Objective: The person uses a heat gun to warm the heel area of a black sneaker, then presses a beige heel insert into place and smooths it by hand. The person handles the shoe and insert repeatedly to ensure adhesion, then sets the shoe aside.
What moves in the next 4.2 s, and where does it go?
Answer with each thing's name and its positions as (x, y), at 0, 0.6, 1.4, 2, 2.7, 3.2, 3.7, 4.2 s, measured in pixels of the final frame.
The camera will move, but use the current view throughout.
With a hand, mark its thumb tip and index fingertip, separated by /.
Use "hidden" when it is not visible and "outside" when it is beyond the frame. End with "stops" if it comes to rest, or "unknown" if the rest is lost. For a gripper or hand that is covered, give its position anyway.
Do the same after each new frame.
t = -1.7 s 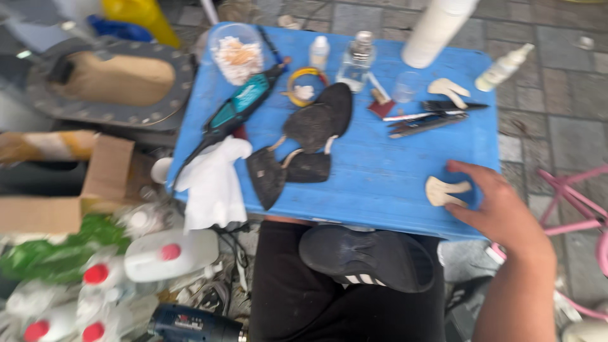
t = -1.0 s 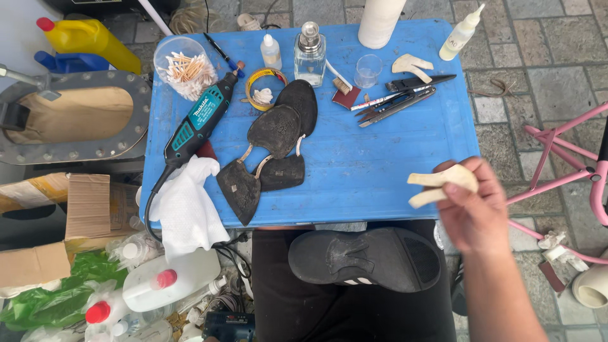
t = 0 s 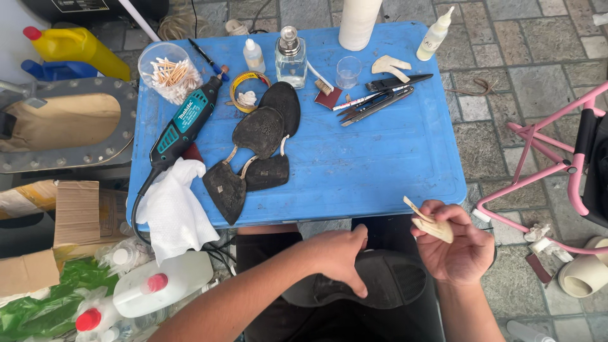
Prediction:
beige forked shoe insert: (432, 226) (408, 268) (387, 266) (367, 263) (359, 270) (357, 271) stops
black sneaker with white stripes: (366, 280) (326, 257) (340, 262) (324, 257) (322, 261) (323, 261) (320, 259) (329, 253)
left hand: (362, 297)/(358, 243) (318, 270)/(301, 249) (337, 302)/(322, 235) (321, 270)/(315, 239) (320, 272)/(312, 243) (319, 272)/(310, 244) (330, 268)/(309, 237) (326, 264)/(321, 246)
right hand: (460, 227)/(441, 216) (411, 260)/(403, 248) (374, 262)/(372, 254) (350, 264)/(349, 257) (343, 268)/(340, 262) (339, 266)/(339, 261) (337, 267)/(338, 261) (352, 271)/(354, 249)

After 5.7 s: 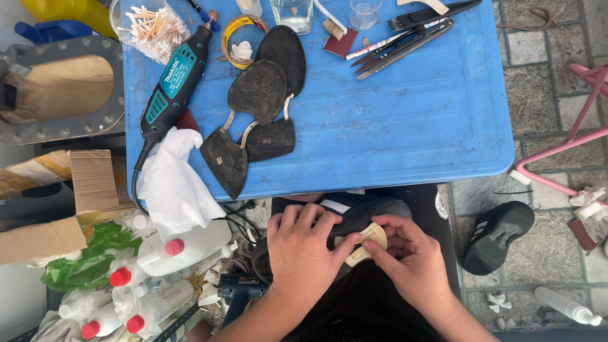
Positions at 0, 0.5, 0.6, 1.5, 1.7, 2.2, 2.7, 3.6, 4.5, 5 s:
black sneaker with white stripes: (342, 225) (333, 227) (333, 228) (324, 227) (323, 227) (324, 230) (324, 228) (325, 227) stops
left hand: (357, 238)/(335, 224) (337, 280)/(332, 255) (336, 281)/(332, 249) (337, 267)/(338, 260) (335, 268)/(337, 261) (340, 276)/(323, 254) (340, 273)/(325, 253) (339, 269)/(337, 259) (341, 276)/(347, 252) (343, 274)/(357, 247)
right hand: (368, 245)/(373, 221) (365, 245)/(368, 219) (364, 251)/(367, 221) (363, 251)/(368, 217) (361, 253)/(366, 218) (359, 255)/(363, 222) (356, 252)/(361, 216) (353, 249)/(361, 215) (370, 250)/(370, 222) (378, 245)/(380, 237)

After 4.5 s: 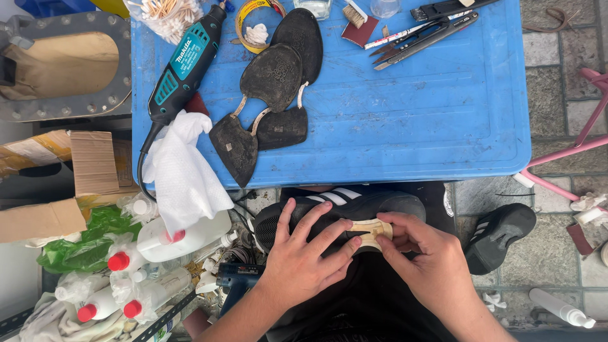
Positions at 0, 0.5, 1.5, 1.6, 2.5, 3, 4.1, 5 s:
beige forked shoe insert: (372, 233) (371, 230) (370, 233) (371, 234) (366, 240) (388, 252) (410, 287) (414, 286)
black sneaker with white stripes: (340, 219) (339, 218) (343, 220) (344, 221) (354, 226) (371, 257) (401, 264) (402, 261)
left hand: (348, 267)/(357, 243) (350, 264)/(366, 238) (362, 250)/(363, 238) (365, 248)/(364, 237) (359, 263)/(332, 196) (391, 232)/(362, 191) (385, 249)/(374, 203) (404, 278)/(379, 204)
right hand: (379, 242)/(381, 214) (387, 238)/(389, 230) (387, 239)/(389, 233) (389, 239)/(390, 233) (385, 241)/(387, 234) (399, 243)/(404, 237) (410, 273)/(412, 262) (409, 270)/(414, 259)

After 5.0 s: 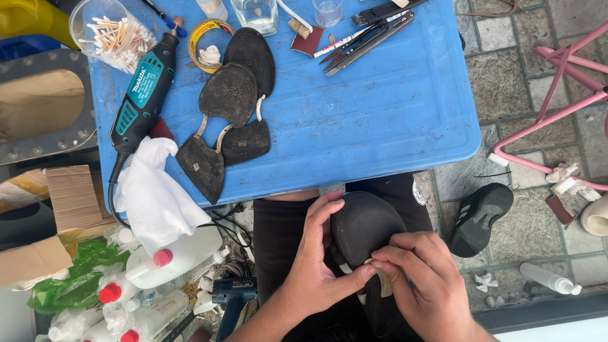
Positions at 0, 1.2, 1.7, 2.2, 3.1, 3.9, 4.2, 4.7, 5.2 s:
beige forked shoe insert: (382, 276) (370, 262) (356, 256) (354, 250) (355, 252) stops
black sneaker with white stripes: (369, 253) (363, 256) (348, 246) (349, 245) (353, 249) (358, 254) stops
left hand: (372, 269)/(341, 200) (364, 255)/(341, 205) (354, 246)/(335, 206) (363, 249)/(338, 199) (370, 252)/(329, 192) (368, 257)/(328, 193) (364, 261)/(328, 193) (373, 264)/(337, 191) (374, 264)/(336, 192)
right hand: (377, 261)/(379, 249) (377, 253)/(406, 236) (360, 241)/(382, 245) (362, 237)/(383, 248) (369, 246)/(381, 234) (381, 246)/(378, 232) (386, 248)/(378, 236) (393, 251)/(374, 215) (380, 250)/(368, 212)

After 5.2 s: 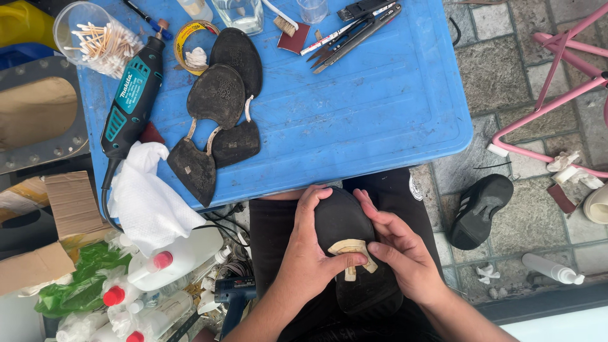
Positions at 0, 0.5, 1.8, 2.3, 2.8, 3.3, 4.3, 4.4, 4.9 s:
beige forked shoe insert: (351, 253) (355, 248) (373, 252) (371, 248) (373, 247) (372, 244) (331, 253) (324, 249) (312, 197)
black sneaker with white stripes: (354, 251) (356, 249) (373, 252) (373, 253) (375, 252) (373, 249) (336, 228) (326, 221) (275, 212)
left hand: (368, 261)/(328, 190) (373, 258)/(335, 189) (361, 248)/(346, 184) (370, 254)/(331, 183) (371, 265)/(336, 181) (362, 248)/(334, 186) (322, 240)/(309, 179) (310, 240)/(293, 180) (219, 249)/(214, 201)
right hand: (374, 247)/(362, 208) (372, 241)/(366, 206) (384, 256)/(385, 193) (387, 262)/(385, 192) (390, 266)/(388, 191) (387, 256)/(387, 188) (340, 227)/(349, 167) (336, 220)/(345, 157) (355, 181)/(375, 119)

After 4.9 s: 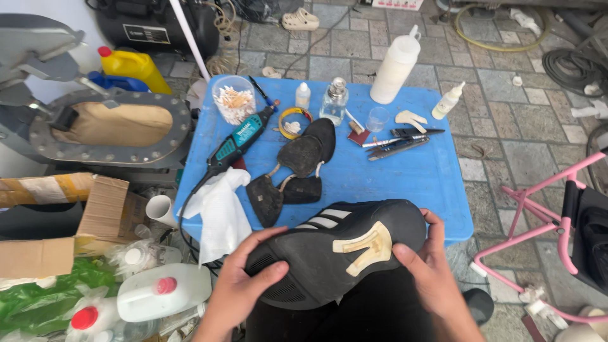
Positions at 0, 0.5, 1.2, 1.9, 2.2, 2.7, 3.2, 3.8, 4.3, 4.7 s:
beige forked shoe insert: (367, 247) (401, 293) (392, 278) (384, 289) (381, 288) (381, 284) (379, 281) (381, 283) (381, 278) (381, 283)
black sneaker with white stripes: (334, 253) (374, 271) (389, 247) (393, 252) (393, 251) (392, 249) (392, 248) (396, 248) (394, 245) (389, 248)
left hand: (291, 268)/(289, 232) (338, 226)/(338, 207) (379, 271)/(359, 224) (379, 270)/(368, 227) (377, 265)/(369, 229) (372, 264)/(365, 217) (373, 258)/(363, 215) (378, 265)/(365, 221) (379, 274)/(365, 222) (375, 259)/(365, 228)
right hand: (398, 244)/(414, 207) (422, 300)/(404, 255) (401, 299)/(413, 249) (391, 280)/(404, 234) (387, 278)/(403, 237) (396, 275)/(398, 238) (394, 270)/(398, 235) (396, 269)/(412, 233) (396, 264)/(409, 230) (397, 267)/(400, 230)

